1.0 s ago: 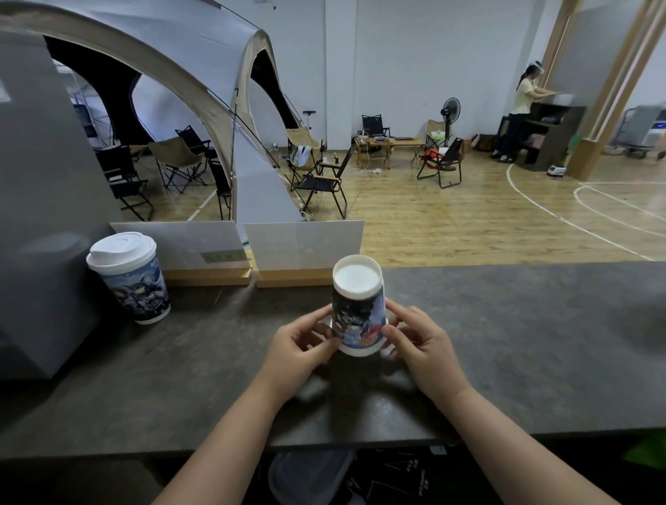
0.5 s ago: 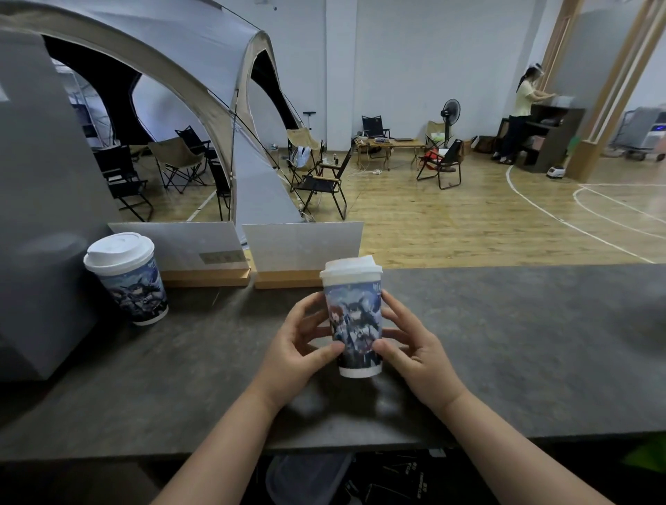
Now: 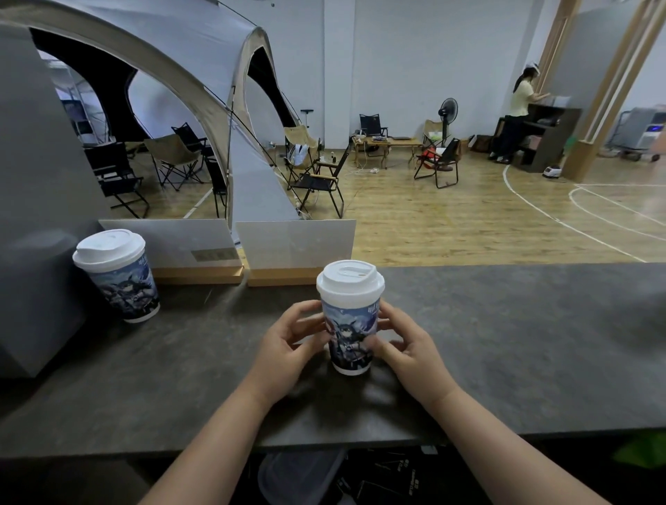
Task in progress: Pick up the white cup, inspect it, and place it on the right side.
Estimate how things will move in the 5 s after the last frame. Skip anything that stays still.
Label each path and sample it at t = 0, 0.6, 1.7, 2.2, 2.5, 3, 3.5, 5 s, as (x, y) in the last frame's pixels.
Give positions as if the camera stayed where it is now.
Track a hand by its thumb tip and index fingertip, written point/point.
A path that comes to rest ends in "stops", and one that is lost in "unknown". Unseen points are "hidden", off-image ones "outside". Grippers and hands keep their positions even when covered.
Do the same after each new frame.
white lidded cup with blue artwork: (351, 318) (423, 302) outside outside outside outside hidden hidden
white lidded cup with blue artwork: (120, 276) (120, 276) (120, 276) (120, 276) (120, 276) (120, 276) (120, 276) (283, 315)
left hand: (328, 335)/(326, 303) (402, 335)/(384, 292) outside outside outside (469, 323)/(478, 320) (173, 339)/(162, 327) (257, 317)/(237, 284)
right hand: (365, 339)/(371, 297) (417, 335)/(427, 302) outside outside outside (549, 317)/(565, 334) (272, 333)/(270, 329) (303, 330)/(312, 296)

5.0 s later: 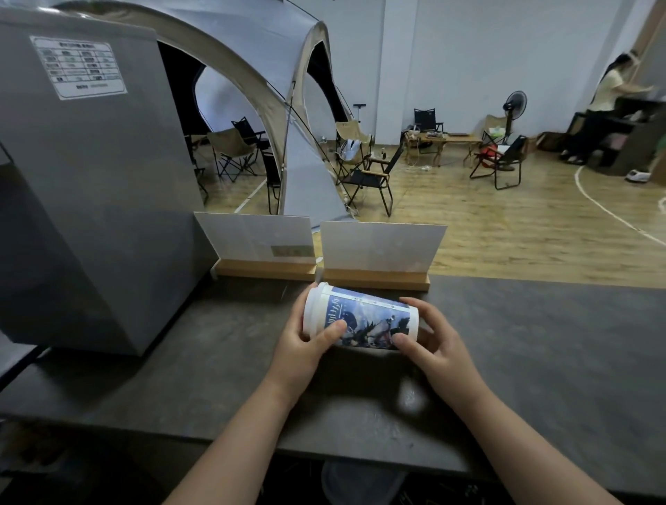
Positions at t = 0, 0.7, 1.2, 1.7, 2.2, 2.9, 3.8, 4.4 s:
white lidded cup with blue artwork: (360, 319) (358, 322) (363, 324) (379, 304) (378, 309) (374, 312) (503, 324) outside
left hand: (346, 322)/(323, 285) (343, 323)/(311, 281) (347, 324)/(323, 286) (359, 332)/(351, 299) (346, 341)/(344, 294) (362, 340)/(346, 292) (544, 367)/(509, 320) outside
right hand: (392, 340)/(399, 304) (390, 334)/(397, 302) (391, 345)/(402, 304) (400, 334)/(396, 311) (398, 332)/(398, 308) (385, 345)/(397, 294) (545, 378)/(561, 326) outside

